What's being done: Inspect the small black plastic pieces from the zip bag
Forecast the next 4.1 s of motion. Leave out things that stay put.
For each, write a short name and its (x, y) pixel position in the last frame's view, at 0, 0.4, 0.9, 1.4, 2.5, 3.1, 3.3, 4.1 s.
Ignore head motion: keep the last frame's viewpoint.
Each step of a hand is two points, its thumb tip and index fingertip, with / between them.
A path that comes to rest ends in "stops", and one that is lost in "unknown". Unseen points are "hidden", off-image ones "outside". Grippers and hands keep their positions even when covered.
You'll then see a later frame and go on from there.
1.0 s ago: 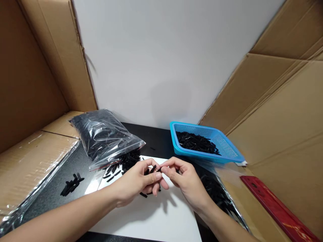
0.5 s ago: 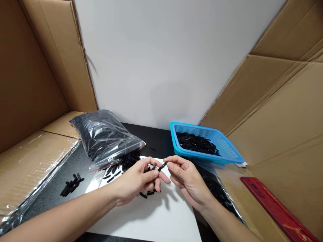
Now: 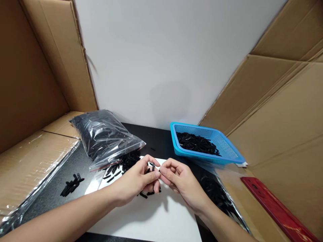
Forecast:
handful of small black plastic pieces: (149, 171) (150, 175) (149, 176) (147, 178) (150, 175) stops
small bundle of black plastic pieces: hidden hidden hidden (177, 177) hidden hidden hidden (184, 177)
left hand: (164, 169)/(160, 170) (158, 165)/(164, 167) (162, 163)/(156, 169) (163, 164)/(155, 174) (159, 162)/(163, 165) (162, 183)/(164, 160) (166, 180)/(168, 162) (163, 161)/(159, 174)
right hand: (160, 165)/(164, 174) (166, 161)/(176, 172) (166, 162)/(163, 163) (169, 156)/(171, 170) (170, 159)/(170, 166) (158, 172)/(154, 170) (157, 174)/(154, 175) (164, 170)/(164, 172)

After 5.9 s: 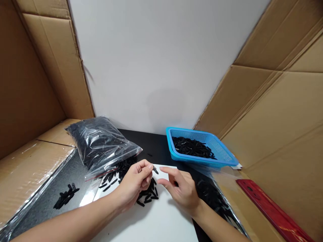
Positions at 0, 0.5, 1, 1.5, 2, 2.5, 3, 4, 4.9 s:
handful of small black plastic pieces: (146, 181) (146, 178) (145, 175) (150, 178) (150, 177) (146, 177) (147, 179) (153, 180) (141, 174)
small bundle of black plastic pieces: (176, 183) (175, 184) (177, 181) (175, 177) (172, 177) hidden hidden hidden (173, 174)
left hand: (156, 162)/(149, 174) (156, 166)/(151, 176) (156, 171)/(154, 177) (158, 182)/(157, 177) (160, 179)/(158, 159) (160, 174)/(156, 180) (157, 169)/(158, 183) (159, 178)/(161, 180) (157, 173)/(157, 172)
right hand: (161, 176)/(158, 170) (161, 174)/(159, 173) (161, 172)/(161, 177) (159, 172)/(157, 171) (156, 170)/(155, 175) (160, 169)/(157, 170) (161, 167)/(157, 166) (162, 166)/(160, 169) (159, 168)/(157, 169)

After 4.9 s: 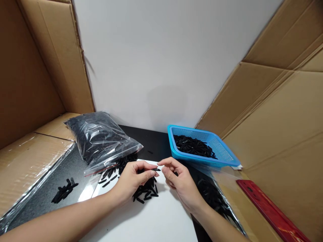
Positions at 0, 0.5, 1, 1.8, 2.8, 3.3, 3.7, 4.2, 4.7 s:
handful of small black plastic pieces: (142, 171) (148, 173) (146, 172) (149, 171) hidden hidden hidden hidden hidden
small bundle of black plastic pieces: (175, 173) (177, 172) (176, 178) (175, 172) (172, 176) (174, 175) (175, 175) (176, 175) (177, 181)
left hand: (158, 171)/(158, 170) (157, 177)/(160, 164) (160, 171)/(158, 168) (156, 171)/(157, 159) (161, 174)/(154, 180) (162, 174)/(157, 179) (160, 170)/(156, 181) (162, 173)/(157, 179) (160, 172)/(155, 179)
right hand: (161, 166)/(158, 167) (162, 167)/(158, 168) (168, 159)/(171, 174) (161, 167)/(160, 167) (156, 173)/(155, 177) (159, 172)/(158, 174) (159, 172)/(158, 175) (161, 170)/(159, 172) (162, 174)/(162, 178)

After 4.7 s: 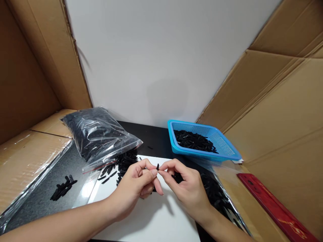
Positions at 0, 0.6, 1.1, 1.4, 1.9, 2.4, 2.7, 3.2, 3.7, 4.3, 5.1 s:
small bundle of black plastic pieces: (177, 177) (175, 184) (173, 187) (174, 186) (187, 169) (179, 168) (183, 169) (182, 169) (181, 172) (180, 170) (180, 174)
left hand: (159, 168)/(154, 175) (161, 175)/(156, 184) (161, 179)/(155, 188) (163, 174)/(157, 182) (160, 169)/(155, 178) (157, 173)/(158, 177) (161, 182)/(161, 173) (155, 163)/(154, 162) (158, 167)/(156, 166) (153, 173)/(156, 161) (159, 168)/(159, 161)
right hand: (162, 170)/(161, 174) (162, 176)/(159, 180) (162, 176)/(160, 183) (163, 178)/(162, 185) (174, 158)/(168, 164) (162, 163)/(164, 171) (165, 161)/(170, 171) (164, 161)/(167, 170) (172, 153)/(177, 167) (162, 165)/(157, 166) (170, 156)/(173, 166)

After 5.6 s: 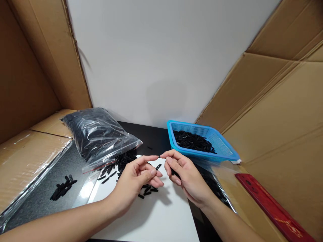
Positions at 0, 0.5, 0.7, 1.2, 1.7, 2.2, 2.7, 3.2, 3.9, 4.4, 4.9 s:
bunch of small black plastic pieces: (148, 190) (148, 190) (152, 183) (148, 181) (150, 179) (152, 177) (151, 177) (151, 178) (148, 178) (143, 167) (143, 166)
small bundle of black plastic pieces: (175, 173) (179, 166) (179, 168) (177, 173) (175, 179) (176, 172) (177, 174) (180, 169) (181, 168) (183, 167) (179, 173)
left hand: (159, 168)/(159, 159) (159, 178)/(161, 169) (158, 193)/(157, 179) (154, 176)/(151, 182) (158, 159)/(151, 172) (160, 163)/(152, 176) (161, 167)/(153, 177) (159, 165)/(154, 173) (158, 164)/(156, 172) (159, 163)/(153, 166) (159, 165)/(150, 168)
right hand: (165, 156)/(162, 159) (164, 158)/(169, 167) (166, 158)/(172, 167) (166, 161)/(170, 169) (163, 159)/(163, 164) (159, 169)/(154, 164) (160, 168)/(157, 170) (166, 159)/(164, 167) (163, 163)/(159, 163) (164, 161)/(163, 166) (169, 155)/(170, 165)

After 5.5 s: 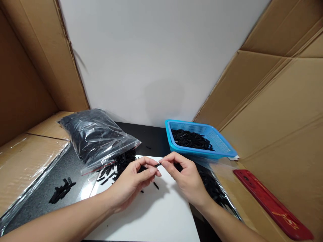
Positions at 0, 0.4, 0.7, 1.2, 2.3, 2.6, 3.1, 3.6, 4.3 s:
left hand: (160, 170)/(157, 168) (160, 167)/(157, 167) (161, 170)/(153, 170) (159, 171)/(149, 169) (159, 166)/(155, 168) (160, 168)/(161, 167) (159, 166)/(157, 165) (155, 164)/(149, 167) (158, 176)/(156, 179)
right hand: (161, 161)/(161, 167) (164, 157)/(167, 166) (167, 154)/(169, 164) (158, 168)/(155, 170) (161, 159)/(167, 169) (163, 159)/(167, 168) (167, 152)/(169, 160) (158, 163)/(158, 165) (159, 174)/(155, 175)

